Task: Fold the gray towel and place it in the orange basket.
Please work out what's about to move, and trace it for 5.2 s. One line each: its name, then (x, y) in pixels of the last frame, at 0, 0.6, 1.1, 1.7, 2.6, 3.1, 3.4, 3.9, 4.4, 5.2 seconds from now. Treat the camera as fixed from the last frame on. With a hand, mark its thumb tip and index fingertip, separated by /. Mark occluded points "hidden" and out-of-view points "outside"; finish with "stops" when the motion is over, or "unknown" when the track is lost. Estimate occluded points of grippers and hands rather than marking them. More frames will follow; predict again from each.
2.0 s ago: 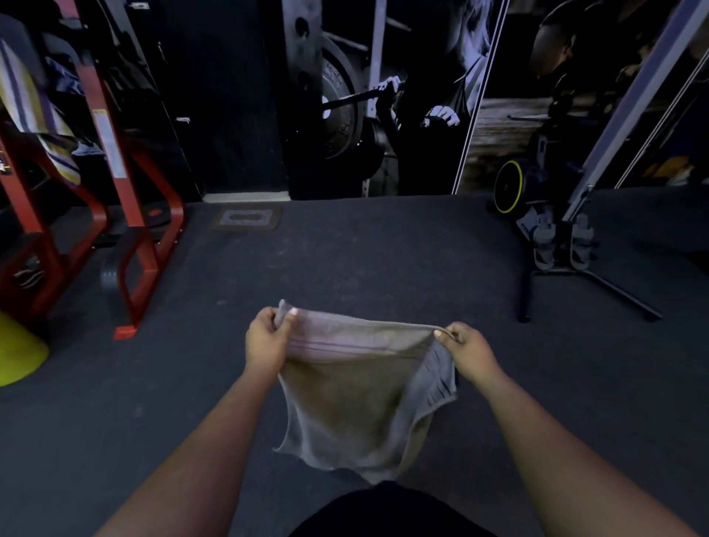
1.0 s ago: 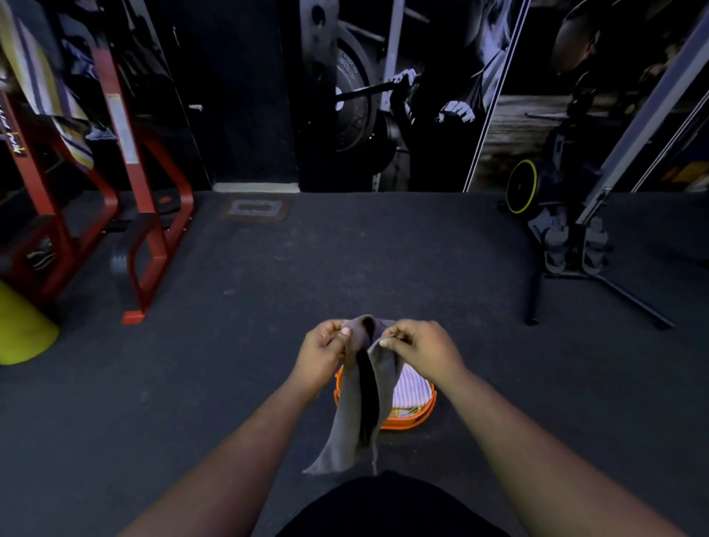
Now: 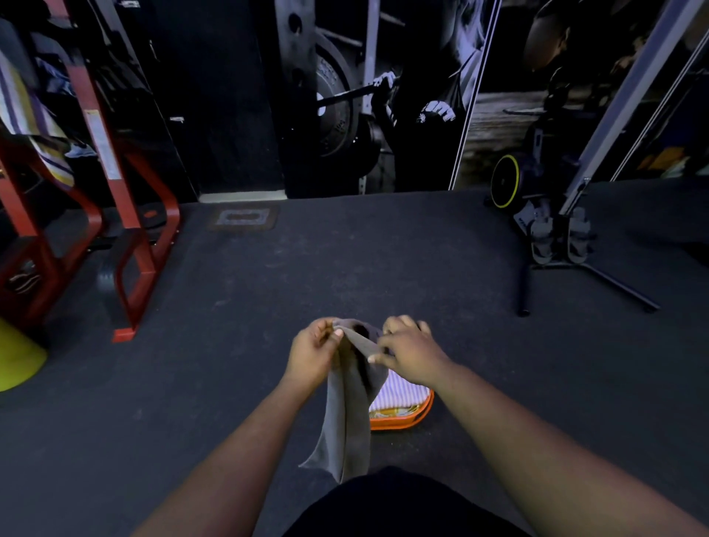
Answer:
gray towel: (349, 399) (355, 362) (364, 339) (374, 345) (370, 334) (372, 328) (367, 342) (361, 337) (366, 300) (336, 319)
left hand: (338, 333)/(343, 326) (303, 295)/(308, 298) (332, 288)/(336, 284) (342, 298)/(347, 293) (344, 281)/(347, 276) (326, 277)/(327, 283) (323, 275)/(305, 274) (313, 294)/(313, 276) (311, 216)/(318, 224) (292, 269)/(299, 272)
right hand: (369, 357)/(381, 355) (401, 318)/(415, 320) (410, 269)/(425, 246) (399, 284)/(396, 282) (416, 280)/(413, 274) (412, 292)/(409, 291) (412, 290)/(425, 295) (419, 295)/(426, 273) (410, 292)/(417, 270) (375, 287)/(374, 297)

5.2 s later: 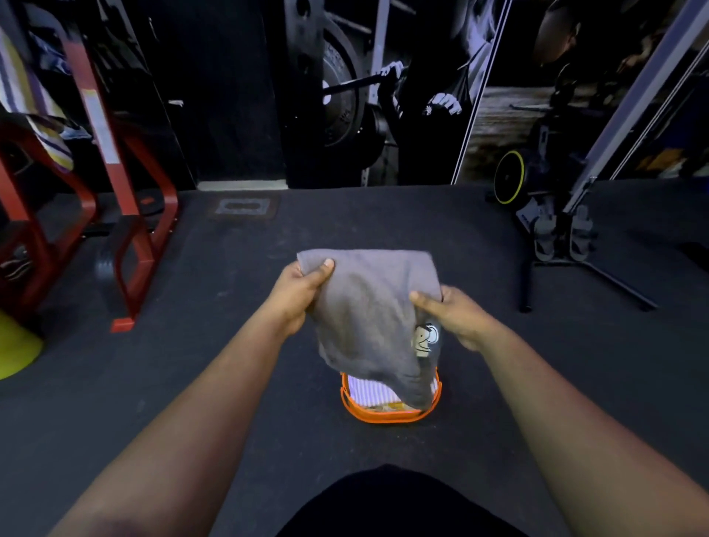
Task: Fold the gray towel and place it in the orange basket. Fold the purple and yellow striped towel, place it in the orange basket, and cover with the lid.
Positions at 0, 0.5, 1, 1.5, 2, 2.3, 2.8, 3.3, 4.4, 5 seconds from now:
gray towel: (374, 316) (375, 335) (406, 340) (396, 334) (392, 383) (392, 363) (390, 377) (388, 385) stops
left hand: (330, 264)/(335, 267) (343, 289)/(341, 295) (377, 322)/(374, 327) (371, 333)/(373, 336) (372, 385)/(371, 387) (371, 358)/(371, 361) (385, 374)/(375, 364) (385, 383)/(374, 369) (387, 357)/(361, 350) (270, 316)/(235, 309)
right hand: (415, 284)/(411, 294) (426, 301)/(423, 302) (440, 328)/(439, 328) (422, 332)/(425, 335) (415, 382)/(417, 384) (415, 359)/(415, 356) (393, 371)/(397, 359) (393, 380)/(396, 367) (405, 348)/(407, 338) (292, 306)/(297, 289)

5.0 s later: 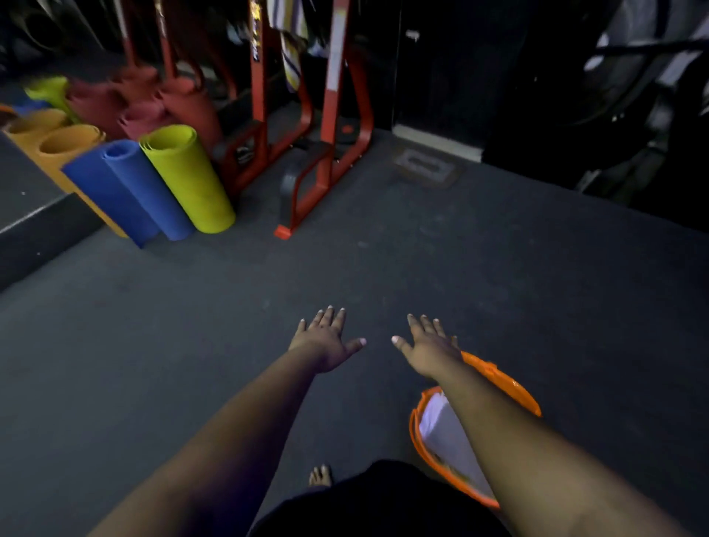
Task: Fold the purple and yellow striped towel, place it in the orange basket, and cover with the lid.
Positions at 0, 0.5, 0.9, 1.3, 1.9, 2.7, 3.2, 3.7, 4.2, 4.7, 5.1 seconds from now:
purple and yellow striped towel: (288, 28) (288, 28) (288, 28) (288, 28) (288, 28) outside outside (284, 45) (255, 206) (243, 297) (243, 320)
left hand: (364, 337)/(339, 305) (266, 211)/(244, 182) (255, 124)/(234, 99) (246, 70)/(225, 49) (233, 29)/(219, 16) (250, 11)/outside (249, 41)/(250, 29) (259, 91)/(273, 80) (269, 157)/(295, 143) (273, 245)/(315, 236) (318, 296)/(364, 296)
right hand: (394, 335)/(413, 314) (303, 197)/(325, 176) (287, 112)/(304, 96) (273, 60)/(288, 47) (257, 23)/(272, 16) outside (301, 68)/(306, 74) (298, 118)/(303, 126) (288, 209)/(291, 216) (272, 305)/(259, 309) (279, 362)/(262, 347)

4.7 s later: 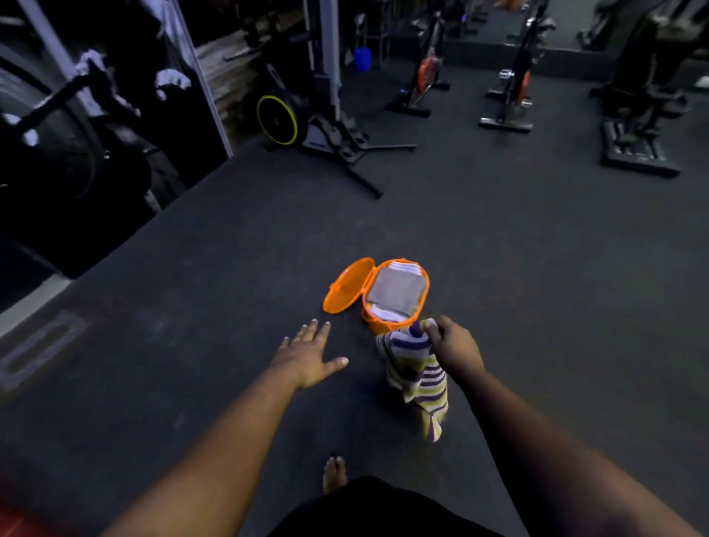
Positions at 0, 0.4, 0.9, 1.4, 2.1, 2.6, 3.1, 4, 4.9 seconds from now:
purple and yellow striped towel: (419, 374) (456, 336) (475, 285) (488, 264) (467, 225) (475, 223) (500, 212) (516, 227) (506, 224)
left hand: (349, 355)/(329, 317) (400, 299)/(385, 271) (460, 255)/(455, 269) (496, 214)/(500, 217) (437, 204)/(433, 209) (449, 198)/(446, 198) (458, 178)/(449, 195) (445, 212)/(444, 207) (494, 179)/(495, 187)
right hand: (431, 321)/(437, 335) (494, 270)/(491, 281) (530, 211)/(524, 224) (521, 248)/(520, 236) (536, 174)/(539, 181) (499, 180)/(502, 183) (547, 173)/(554, 179) (587, 178)/(580, 192) (530, 172)/(524, 169)

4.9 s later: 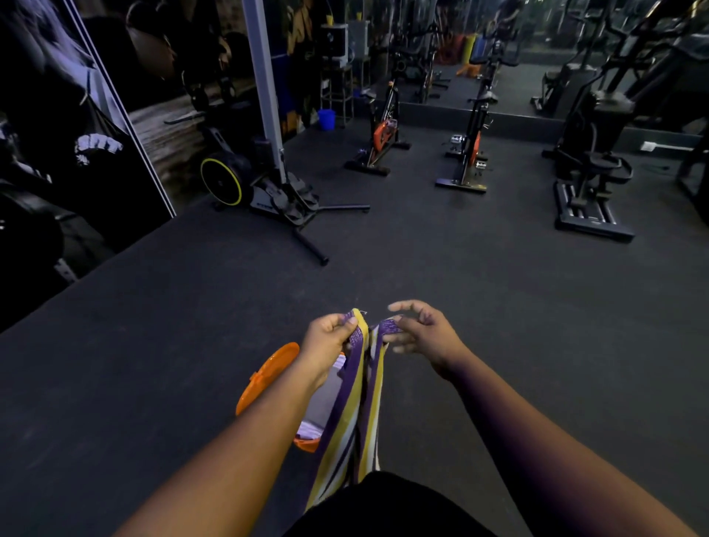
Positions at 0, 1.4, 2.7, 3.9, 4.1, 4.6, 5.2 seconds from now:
purple and yellow striped towel: (354, 404) (352, 394) (378, 362) (381, 348) (376, 347) (350, 341) (345, 353)
left hand: (355, 321)/(360, 331) (336, 312)/(345, 318) (320, 271)/(330, 285) (341, 323)/(347, 314) (322, 272)/(327, 268) (311, 273)/(310, 268) (309, 267)/(314, 268)
right hand: (397, 319)/(391, 312) (369, 355)/(383, 361) (420, 289)/(434, 290) (460, 240)/(432, 251) (414, 297)/(401, 302) (401, 310)/(398, 325) (407, 303)/(401, 310)

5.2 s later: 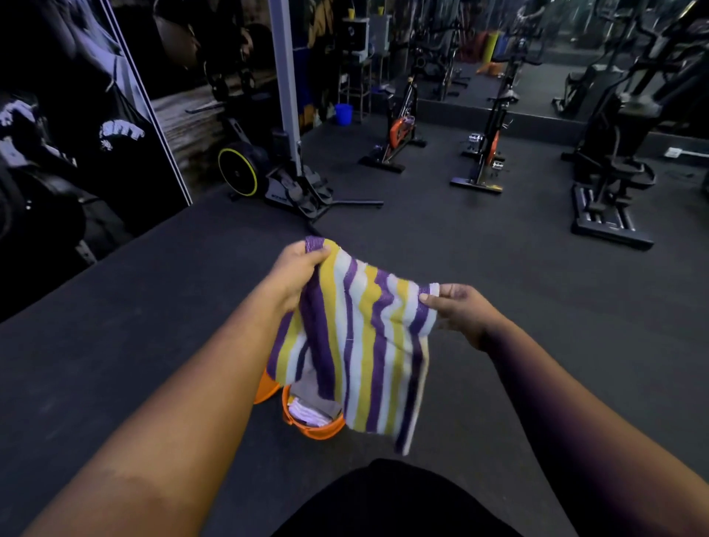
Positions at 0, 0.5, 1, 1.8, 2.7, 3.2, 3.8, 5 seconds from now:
purple and yellow striped towel: (360, 338) (376, 329) (371, 324) (399, 292) (430, 320) (377, 311) (340, 295) (324, 373)
left hand: (329, 253)/(334, 254) (329, 269)/(321, 268) (328, 254)/(312, 240) (324, 209)/(324, 221) (376, 275)/(378, 275) (326, 292)/(328, 294) (301, 305)/(301, 311) (315, 390)/(318, 392)
right hand: (424, 292)/(417, 299) (436, 277)/(434, 277) (443, 283)/(461, 275) (455, 237)/(458, 231) (473, 245)/(448, 259) (417, 275)/(413, 280) (363, 266)/(366, 271) (333, 345)/(341, 348)

